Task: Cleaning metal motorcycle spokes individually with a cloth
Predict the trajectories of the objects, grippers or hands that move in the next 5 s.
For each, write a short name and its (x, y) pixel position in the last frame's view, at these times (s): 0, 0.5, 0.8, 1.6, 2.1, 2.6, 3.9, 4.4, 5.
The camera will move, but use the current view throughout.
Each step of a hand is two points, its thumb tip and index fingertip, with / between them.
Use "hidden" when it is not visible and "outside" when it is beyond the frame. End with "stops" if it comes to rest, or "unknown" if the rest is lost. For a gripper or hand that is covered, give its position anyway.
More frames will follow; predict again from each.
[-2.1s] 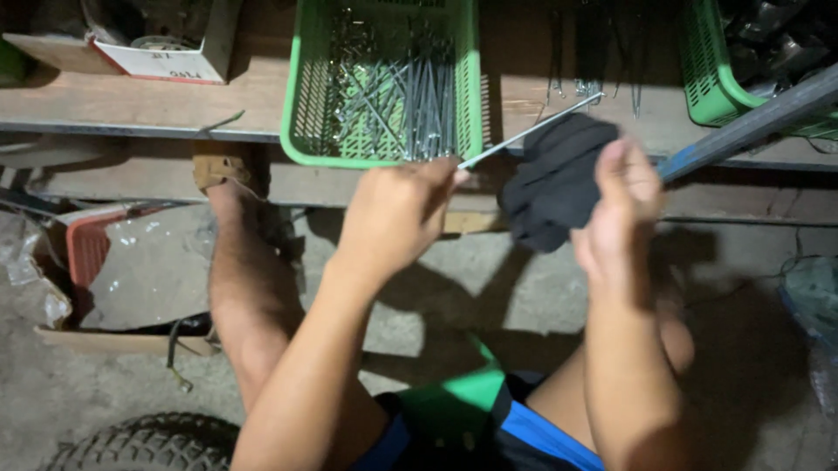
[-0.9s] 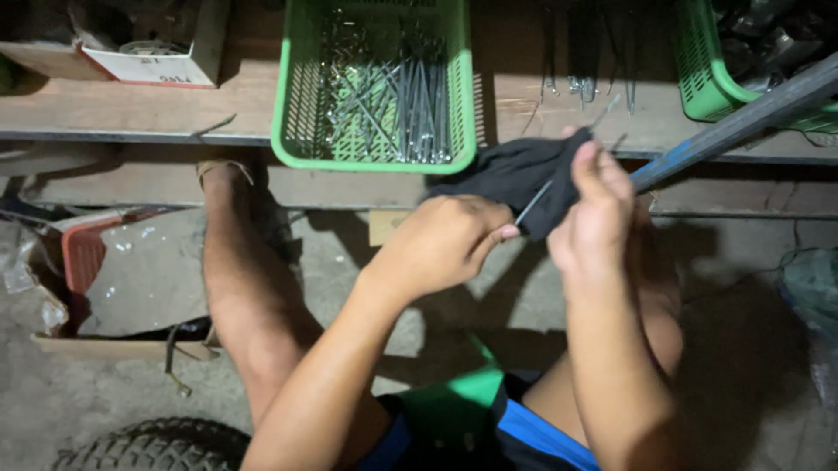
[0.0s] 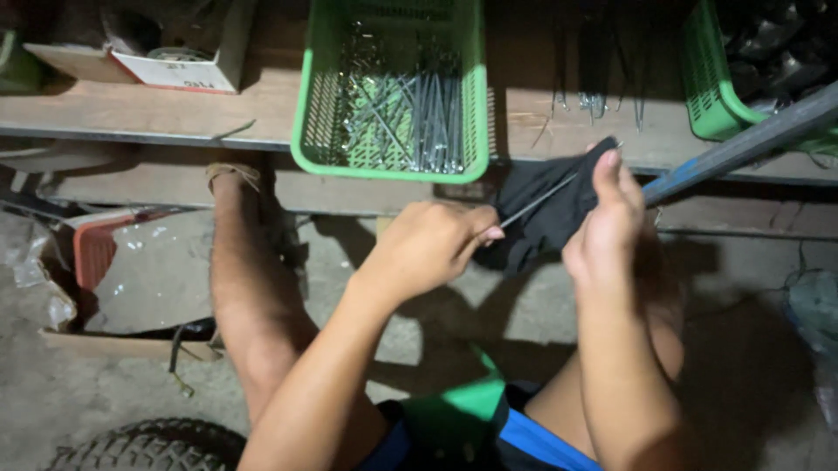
metal motorcycle spoke: (547, 195) (475, 225) (455, 214) (478, 214) (495, 206) (490, 213) (492, 217) (501, 201) (517, 210)
dark gray cloth: (547, 209) (485, 301) (516, 277) (518, 237) (518, 317) (528, 226) (516, 247) (552, 250) (566, 315)
left hand: (488, 232)/(481, 240) (499, 235)/(492, 203) (492, 236)/(461, 247) (494, 215)/(479, 226) (497, 208)/(483, 217) (507, 217)/(496, 216) (481, 232)/(497, 208) (508, 228)/(527, 179) (520, 215)/(498, 198)
right hand: (616, 152)/(592, 142) (482, 249)/(482, 237) (484, 267)/(488, 252) (539, 207)/(522, 198) (570, 175)/(549, 222) (548, 199)/(536, 175) (530, 193)/(540, 207) (596, 172)/(571, 202) (589, 235)/(590, 263)

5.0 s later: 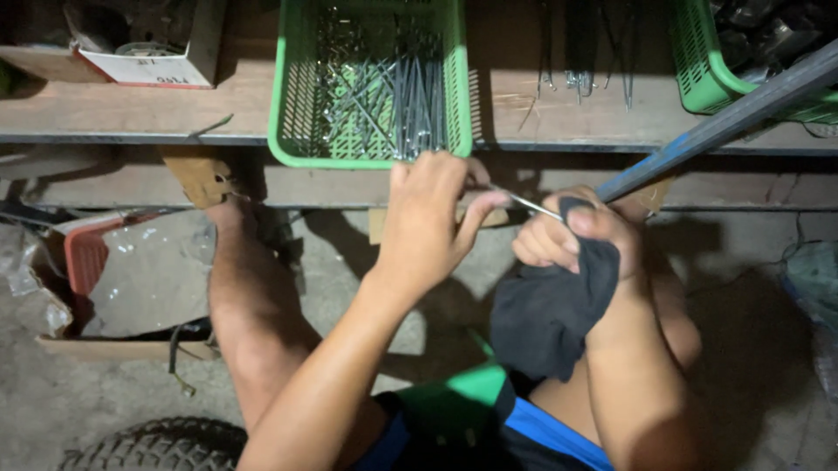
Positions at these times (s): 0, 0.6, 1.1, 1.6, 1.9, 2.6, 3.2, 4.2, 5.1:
metal motorcycle spoke: (504, 195) (433, 106) (453, 144) (492, 137) (514, 132) (550, 125) (557, 124) (460, 82) (476, 99)
dark gray cloth: (557, 301) (502, 269) (466, 254) (476, 227) (506, 224) (551, 234) (557, 238) (476, 235) (482, 212)
left hand: (507, 200)/(484, 183) (465, 160)/(464, 173) (459, 167)/(462, 181) (461, 155)/(462, 154) (496, 177)/(498, 162) (550, 162)/(555, 150) (555, 149)/(558, 178) (487, 153)/(495, 163) (460, 169)/(470, 187)
right hand: (577, 218)/(581, 247) (506, 199)/(480, 201) (469, 176)/(460, 182) (466, 153)/(468, 148) (492, 173)/(482, 161) (550, 167)/(549, 143) (555, 157)/(555, 141) (496, 171)/(491, 178) (481, 198)/(481, 195)

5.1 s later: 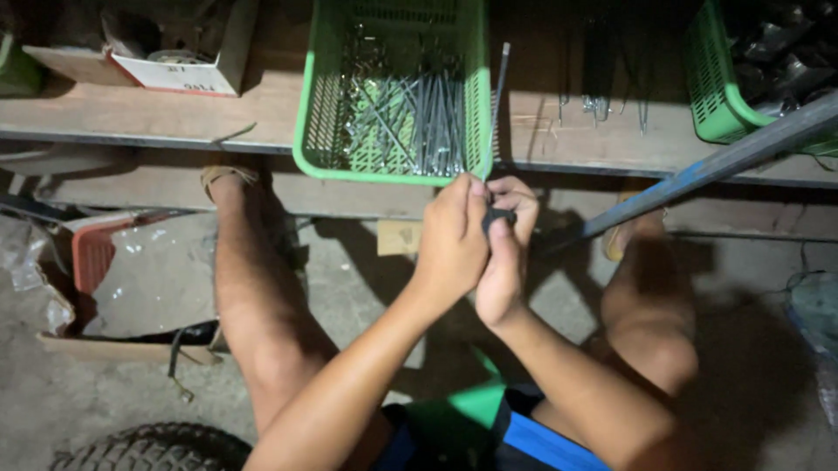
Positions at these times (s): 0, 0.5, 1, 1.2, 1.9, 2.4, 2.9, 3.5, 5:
metal motorcycle spoke: (496, 118) (451, 101) (466, 96) (492, 105) (521, 153) (540, 176) (527, 187) (560, 200) (543, 215)
dark gray cloth: (498, 229) (457, 261) (481, 236) (503, 214) (496, 256) (497, 258) (516, 244) (548, 234) (527, 248)
left hand: (478, 186)/(486, 204) (444, 173)/(454, 193) (446, 169)/(457, 190) (459, 182)/(461, 202) (484, 209)/(477, 223) (479, 217)/(476, 239) (473, 212)/(477, 219) (509, 237)/(502, 256) (498, 223)/(499, 258)
right hand: (498, 215)/(497, 211) (451, 216)/(459, 210) (469, 229)/(471, 198) (540, 158)/(527, 144) (487, 193)/(480, 169) (487, 214)/(478, 192) (530, 176)/(514, 177) (608, 133)/(576, 170) (511, 201)/(513, 208)

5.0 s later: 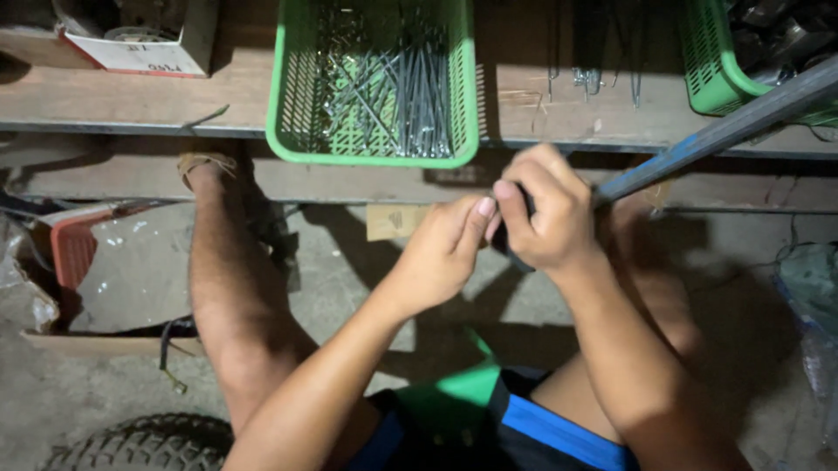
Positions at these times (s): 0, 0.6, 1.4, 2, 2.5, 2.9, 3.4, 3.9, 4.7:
metal motorcycle spoke: (530, 194) (544, 183) (540, 185) (544, 178) (537, 186) (542, 171) (548, 183) (554, 163) (544, 168)
dark gray cloth: (515, 229) (520, 261) (511, 246) (492, 283) (550, 214) (504, 266) (559, 215) (553, 196) (554, 201)
left hand: (483, 203)/(485, 240) (502, 227)/(496, 259) (504, 229)/(498, 259) (495, 224)/(490, 251) (474, 204)/(469, 238) (489, 222)/(483, 246) (478, 220)/(466, 234) (482, 220)/(471, 232) (480, 225)/(465, 240)
right hand: (497, 180)/(500, 187) (509, 196)/(514, 221) (532, 163)/(525, 210) (514, 180)/(505, 227) (584, 131)/(580, 172) (500, 180)/(507, 210) (600, 115)/(587, 155) (640, 110)/(601, 127) (619, 110)/(607, 113)

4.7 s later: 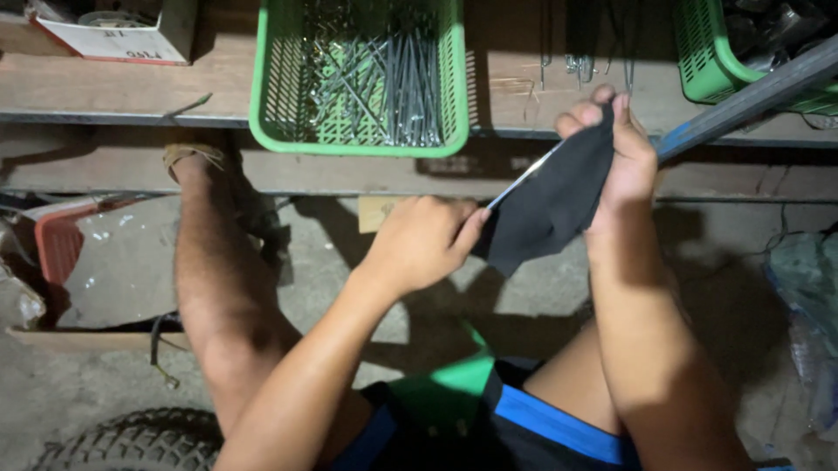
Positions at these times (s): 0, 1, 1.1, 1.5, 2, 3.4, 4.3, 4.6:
metal motorcycle spoke: (543, 160) (550, 172) (553, 179) (547, 169) (554, 162) (557, 122) (475, 179) (450, 197)
dark gray cloth: (553, 194) (562, 192) (563, 198) (556, 186) (561, 184) (507, 194) (511, 260) (511, 265)
left hand: (477, 218)/(461, 233) (492, 210)/(497, 231) (495, 215)/(509, 236) (494, 211)/(476, 209) (499, 213)/(509, 233) (474, 199)/(481, 213) (478, 190)/(489, 143) (490, 206)/(472, 200)
right hand: (621, 99)/(609, 102) (657, 103)/(634, 108) (659, 106)/(634, 109) (669, 104)/(640, 108) (638, 104)/(614, 90) (547, 117)/(526, 130) (486, 199)/(490, 213) (484, 213)/(507, 231)

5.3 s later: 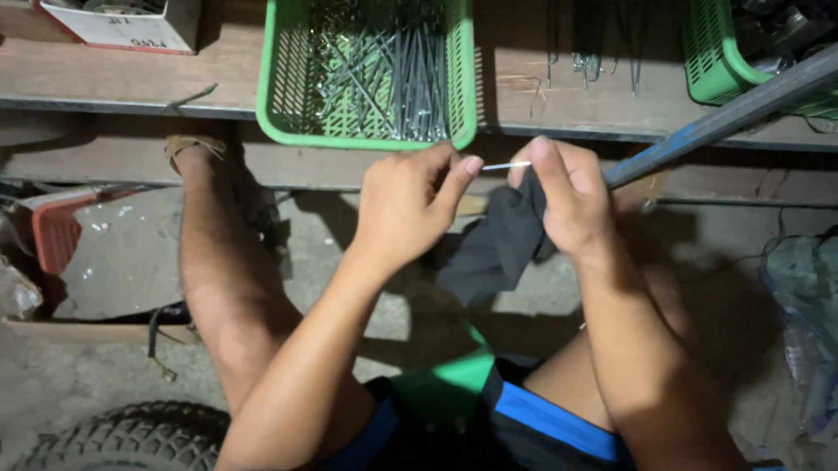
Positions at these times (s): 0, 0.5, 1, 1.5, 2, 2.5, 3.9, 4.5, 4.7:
metal motorcycle spoke: (469, 170) (463, 175) (454, 160) (443, 174) (410, 191) (448, 169) (467, 177) (444, 175) (441, 168)
dark gray cloth: (500, 242) (512, 262) (500, 181) (471, 229) (489, 283) (486, 186) (504, 212) (493, 207) (470, 183)
left hand: (473, 167)/(450, 186) (468, 175)/(460, 179) (454, 171)/(458, 176) (458, 176)/(453, 183) (455, 165)/(422, 200) (445, 177)/(460, 166) (469, 173)/(447, 200) (445, 169)/(426, 186) (441, 157)/(433, 180)
right hand: (539, 139)/(512, 184) (532, 151)/(526, 208) (527, 138)/(536, 100) (510, 139)/(479, 151) (466, 242)/(483, 256) (504, 136)/(515, 167) (527, 128)/(523, 160) (499, 149)/(492, 166) (493, 150)/(466, 124)

